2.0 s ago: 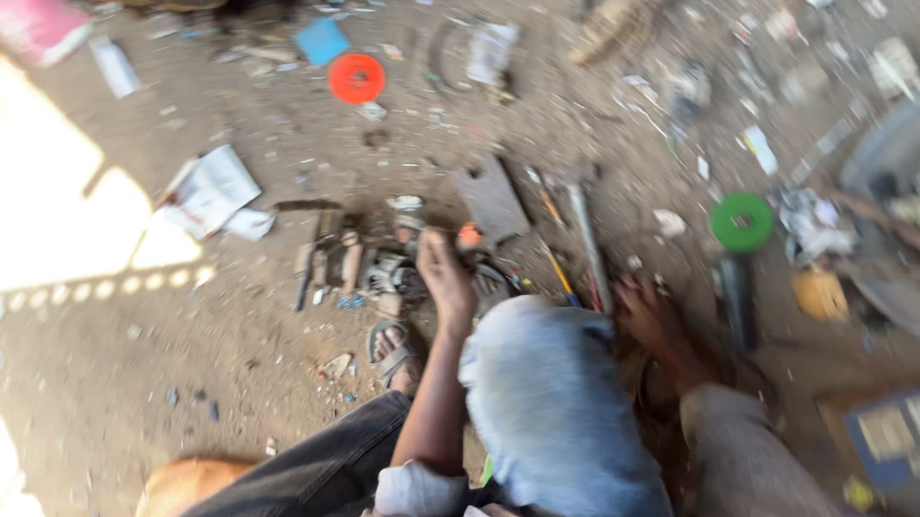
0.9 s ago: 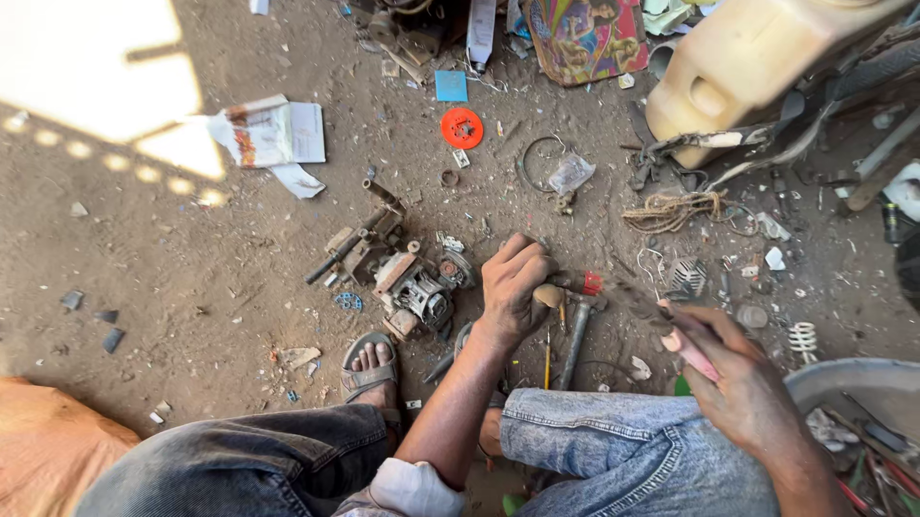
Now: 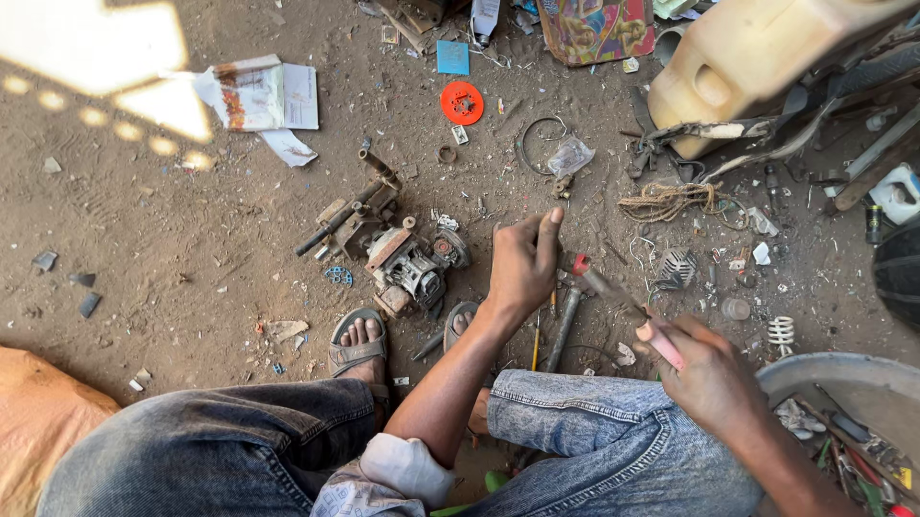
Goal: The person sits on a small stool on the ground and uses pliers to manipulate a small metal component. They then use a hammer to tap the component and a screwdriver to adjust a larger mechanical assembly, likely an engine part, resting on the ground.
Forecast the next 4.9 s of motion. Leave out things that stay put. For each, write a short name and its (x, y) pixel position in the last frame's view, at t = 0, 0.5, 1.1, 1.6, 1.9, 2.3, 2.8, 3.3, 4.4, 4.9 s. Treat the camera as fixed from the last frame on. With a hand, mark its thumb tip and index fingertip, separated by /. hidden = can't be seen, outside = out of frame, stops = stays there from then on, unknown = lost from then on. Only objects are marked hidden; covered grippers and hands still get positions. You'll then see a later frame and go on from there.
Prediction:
pink-handled pliers: (643, 322) (643, 328) (653, 340) (638, 339) (637, 333) (647, 302) (628, 325) (616, 325) (648, 288) (598, 308)
small metal valve component with brass nut: (558, 260) (558, 267) (566, 276) (556, 277) (544, 262) (555, 271) (544, 262) (525, 246) (508, 240) (525, 257)
left hand: (555, 213)/(554, 249) (551, 237)/(547, 258) (535, 258)/(557, 275) (498, 226)/(531, 269) (509, 225)/(525, 238) (556, 243)/(542, 228) (535, 227)/(529, 218) (487, 200)/(488, 194) (467, 220)/(468, 205) (497, 277)/(488, 252)
right hand: (645, 350)/(649, 329) (649, 359)/(627, 357) (694, 363)/(668, 386) (674, 366)/(632, 376) (636, 365)/(624, 345) (648, 348)/(641, 307) (624, 350)/(628, 338) (628, 348)/(616, 370) (630, 326)/(635, 321) (580, 348)/(577, 324)

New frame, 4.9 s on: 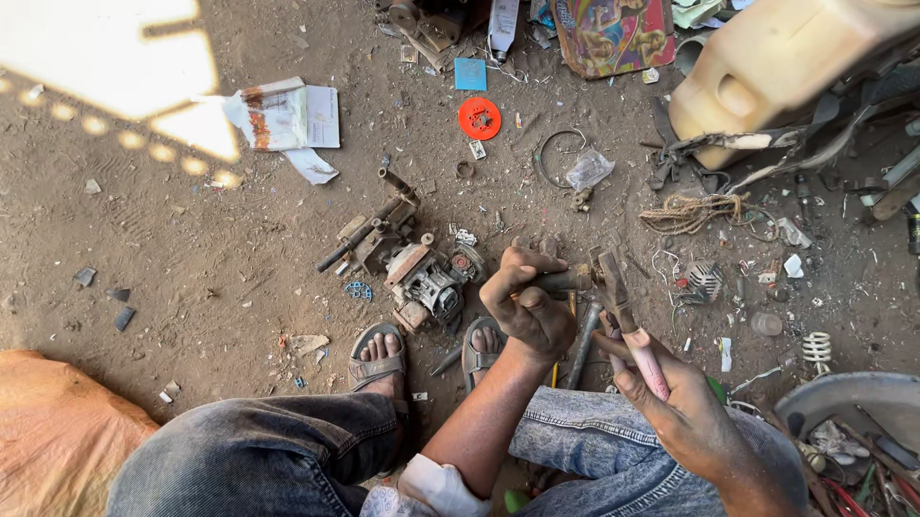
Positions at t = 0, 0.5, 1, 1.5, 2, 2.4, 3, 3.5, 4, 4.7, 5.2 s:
pink-handled pliers: (630, 326) (628, 332) (642, 329) (647, 312) (671, 304) (697, 307) (689, 316) (701, 323) (705, 327) (704, 326) (718, 326)
small metal valve component with brass nut: (565, 279) (576, 277) (587, 274) (579, 271) (598, 266) (607, 259) (600, 277) (614, 292) (619, 291) (620, 280) (628, 282)
left hand: (538, 298)/(527, 273) (575, 301)/(555, 283) (588, 281)/(578, 267) (566, 223)/(577, 271) (632, 276)/(597, 247) (578, 229)/(597, 226) (571, 218)/(610, 246) (603, 236)/(619, 240) (602, 219)/(621, 268) (601, 235)/(614, 260) (624, 252)/(633, 260)
right hand: (613, 367)/(607, 342) (620, 374)/(609, 348) (624, 365)/(641, 346) (650, 341)/(667, 296) (678, 334)/(687, 292) (699, 324)/(710, 282) (694, 333)/(703, 296) (724, 331)/(732, 294) (715, 334)/(729, 294) (704, 337)/(723, 293) (715, 336)/(730, 294)

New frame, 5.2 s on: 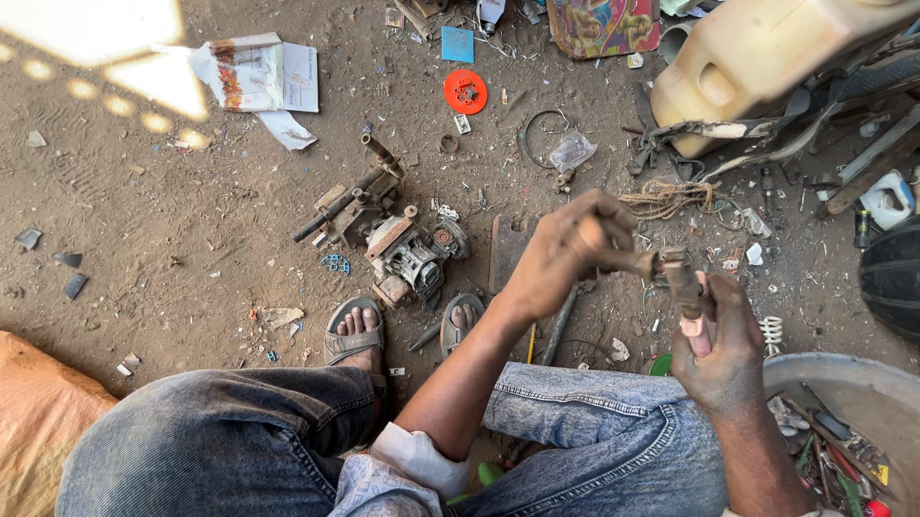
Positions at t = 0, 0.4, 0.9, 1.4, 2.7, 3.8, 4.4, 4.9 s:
pink-handled pliers: (690, 307) (690, 309) (697, 313) (719, 310) (717, 313) (708, 313) (694, 318) (701, 315)
small metal valve component with brass nut: (615, 258) (597, 277) (617, 263) (643, 249) (640, 250) (624, 265) (611, 281) (624, 270)
left hand: (616, 227)/(620, 238) (595, 212)/(595, 284) (633, 280)/(622, 243) (641, 291)/(650, 222) (632, 266)/(627, 202) (617, 234)/(623, 213) (611, 251)/(627, 217) (620, 226)/(625, 243)
right hand: (686, 317)/(704, 277) (708, 306)/(718, 281) (699, 316)/(721, 282) (706, 322)/(726, 282) (711, 319)/(736, 282) (710, 316)/(734, 283) (699, 318)/(716, 287) (705, 327)/(723, 290)

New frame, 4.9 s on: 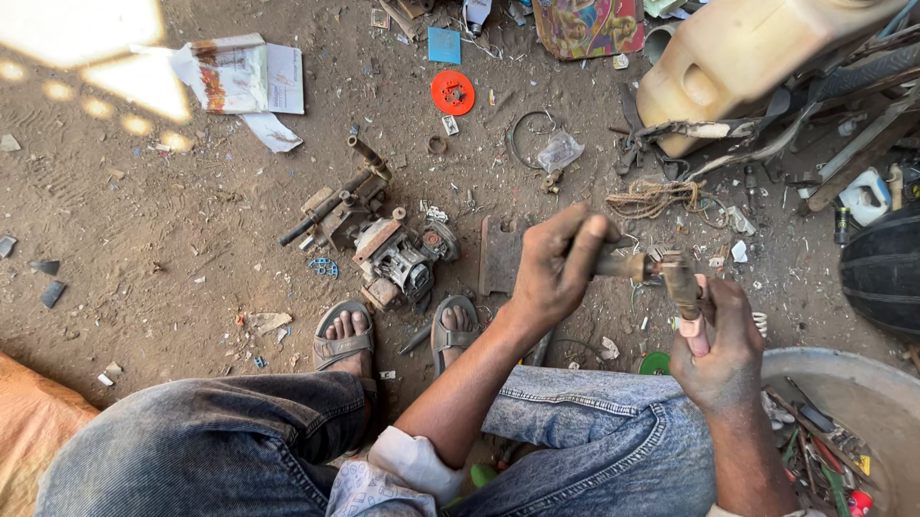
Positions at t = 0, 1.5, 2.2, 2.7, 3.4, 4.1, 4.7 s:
pink-handled pliers: (687, 307) (634, 298) (619, 306) (622, 304) (611, 301) (628, 309) (614, 290)
small metal valve component with brass nut: (609, 264) (586, 238) (592, 238) (584, 242) (573, 244) (597, 251) (574, 235)
left hand: (604, 221)/(610, 237) (582, 238)/(568, 218) (591, 263)/(594, 249) (583, 251)/(575, 240) (590, 246)/(563, 238) (583, 207)/(582, 251) (607, 280)/(581, 216)
right hand: (691, 318)/(707, 282) (613, 342)/(605, 311) (616, 360)/(604, 315) (616, 358)/(599, 326) (606, 358)/(603, 298) (615, 337)/(610, 318) (600, 333)/(587, 300)

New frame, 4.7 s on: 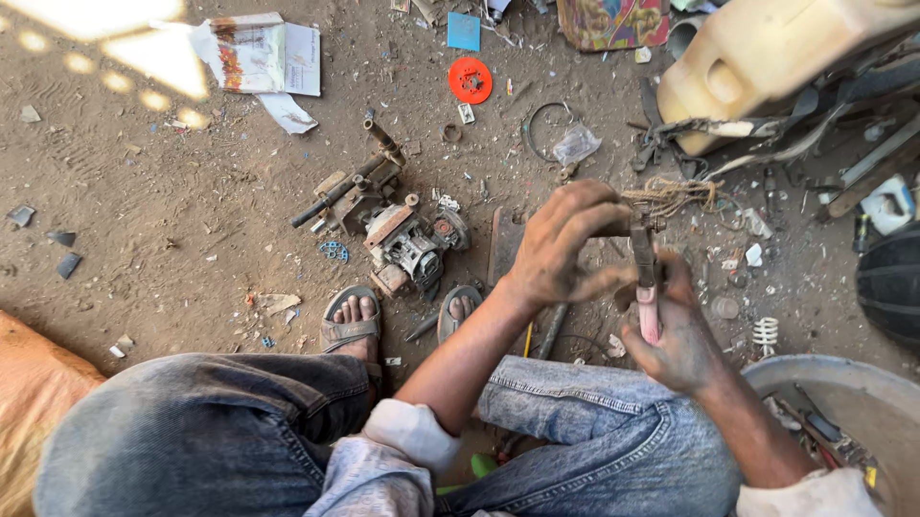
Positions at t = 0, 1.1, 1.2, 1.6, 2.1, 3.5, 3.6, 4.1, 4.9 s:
pink-handled pliers: (645, 284) (675, 276) (676, 280) (737, 255) (730, 276) (755, 276) (773, 268) (737, 256) (526, 267)
small metal valve component with brass nut: (611, 225) (627, 248) (631, 252) (635, 296) (633, 299) (646, 294) (665, 273) (635, 263) (558, 174)
left hand: (642, 273)/(619, 206) (601, 207)/(620, 238) (609, 207)/(623, 244) (652, 257)/(644, 288) (656, 257)/(646, 274) (653, 244)/(684, 263) (650, 288)/(684, 260) (643, 225)/(640, 275) (534, 160)/(536, 174)
right hand: (627, 327)/(616, 293) (668, 310)/(655, 274) (669, 306)/(656, 272) (725, 277)/(730, 245) (692, 309)/(698, 298) (722, 288)/(730, 270) (719, 291)/(728, 261) (716, 271)/(730, 222) (542, 260)/(534, 242)

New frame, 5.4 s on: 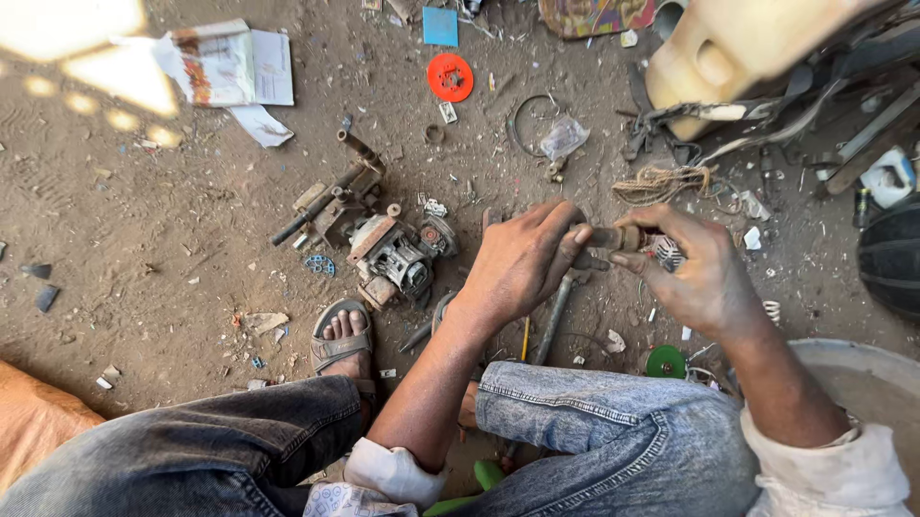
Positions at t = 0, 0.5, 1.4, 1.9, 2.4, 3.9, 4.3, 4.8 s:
small metal valve component with brass nut: (601, 240) (618, 262) (606, 281) (633, 288) (649, 306) (628, 300) stops
left hand: (585, 233)/(569, 230) (598, 253)/(592, 247) (602, 237)/(596, 264) (654, 333)/(651, 271) (659, 338)/(668, 285) (633, 291)/(637, 293) (625, 276)/(626, 285) (632, 292)/(622, 286)
right hand: (613, 258)/(622, 224) (635, 285)/(640, 246) (616, 306)/(645, 282) (646, 292)/(650, 254) (664, 316)/(655, 262) (631, 328)/(660, 289) (624, 340)/(650, 296) (633, 345)/(668, 291)

